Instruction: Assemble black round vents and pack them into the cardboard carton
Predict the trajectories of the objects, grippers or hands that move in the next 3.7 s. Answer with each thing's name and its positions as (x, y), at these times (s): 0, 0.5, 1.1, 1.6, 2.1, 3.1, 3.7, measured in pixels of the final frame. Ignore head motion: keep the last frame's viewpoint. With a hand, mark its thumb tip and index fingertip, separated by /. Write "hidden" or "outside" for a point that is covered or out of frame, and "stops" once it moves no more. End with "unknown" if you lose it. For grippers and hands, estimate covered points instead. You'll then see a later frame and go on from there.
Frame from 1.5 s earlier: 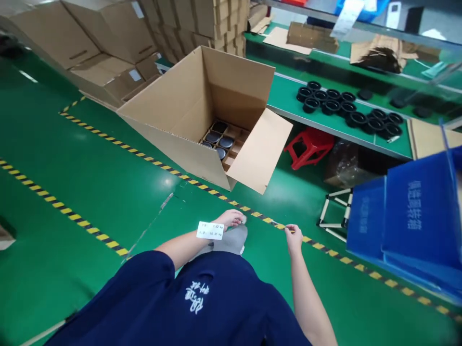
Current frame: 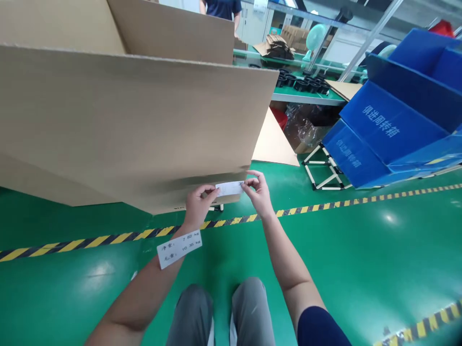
white printed label: (230, 188) (234, 170) (232, 168) (232, 167) (227, 171) (232, 171) (232, 171)
white weight label: (180, 248) (202, 223) (206, 219) (208, 217) (203, 223) (232, 192) (232, 179)
left hand: (220, 189)/(216, 191) (222, 174)/(220, 176) (221, 171)/(220, 174) (221, 170)/(219, 174) (213, 172)/(208, 175) (224, 194)/(220, 190) (221, 179)/(221, 180)
right hand: (242, 184)/(248, 175) (246, 171)/(256, 168) (245, 169)/(254, 166) (244, 168)/(253, 167) (249, 175)/(243, 172) (242, 192)/(243, 190) (242, 176)/(244, 177)

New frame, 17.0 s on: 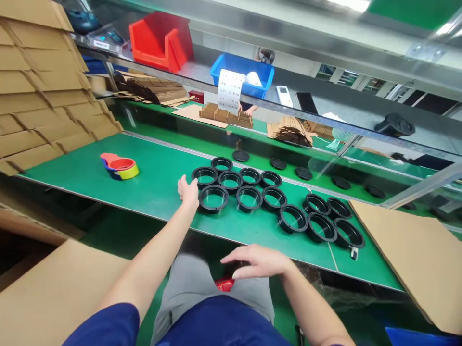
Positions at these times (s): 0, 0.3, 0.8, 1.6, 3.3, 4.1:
black round vent cover: (241, 156) (241, 156) (236, 155) (225, 187) (212, 221) (202, 206)
left hand: (196, 178)/(189, 172) (209, 176)/(209, 179) (210, 160)/(211, 161) (214, 168)/(229, 169) (202, 206)/(213, 212) (186, 207)/(189, 211)
right hand: (232, 281)/(219, 265) (241, 167)/(240, 169) (240, 150)/(241, 153) (236, 190)/(241, 187) (207, 241)/(206, 201) (200, 205)/(201, 191)

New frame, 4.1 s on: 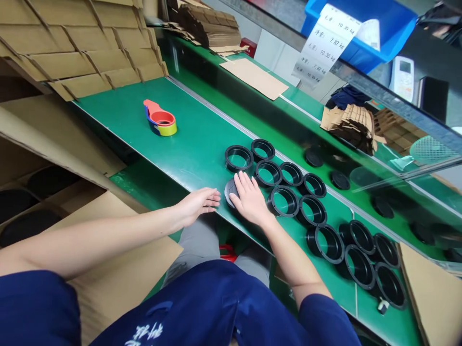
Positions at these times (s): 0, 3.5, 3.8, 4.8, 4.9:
black round vent cover: (313, 159) (281, 141) (247, 179) (233, 198) (233, 196)
right hand: (233, 193)/(236, 175) (291, 147)/(296, 154) (263, 196)/(264, 199) (254, 190)/(237, 189) (257, 188)/(240, 185)

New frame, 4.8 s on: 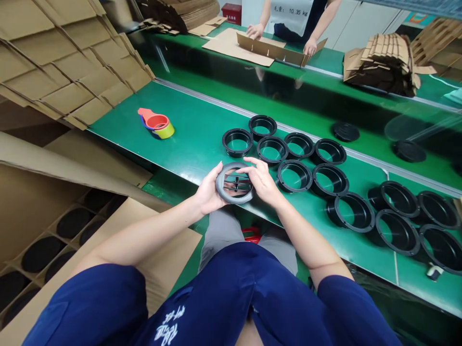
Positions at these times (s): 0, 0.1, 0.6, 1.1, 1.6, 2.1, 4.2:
black round vent cover: (235, 184) (234, 182) (223, 179) (230, 133) (220, 155) (229, 163) (47, 342)
black vent ring: (238, 141) (238, 141) (238, 141) (238, 141) (238, 141) (236, 177) hidden
left hand: (223, 163)/(241, 169) (221, 162)/(239, 168) (212, 163)/(231, 167) (200, 158)/(218, 166) (186, 179)/(200, 185) (210, 175)/(211, 164) unknown
right hand: (250, 171)/(237, 174) (253, 169)/(238, 170) (226, 201)/(222, 175) (220, 154)/(228, 125) (210, 150)/(216, 128) (231, 164)/(239, 154) unknown

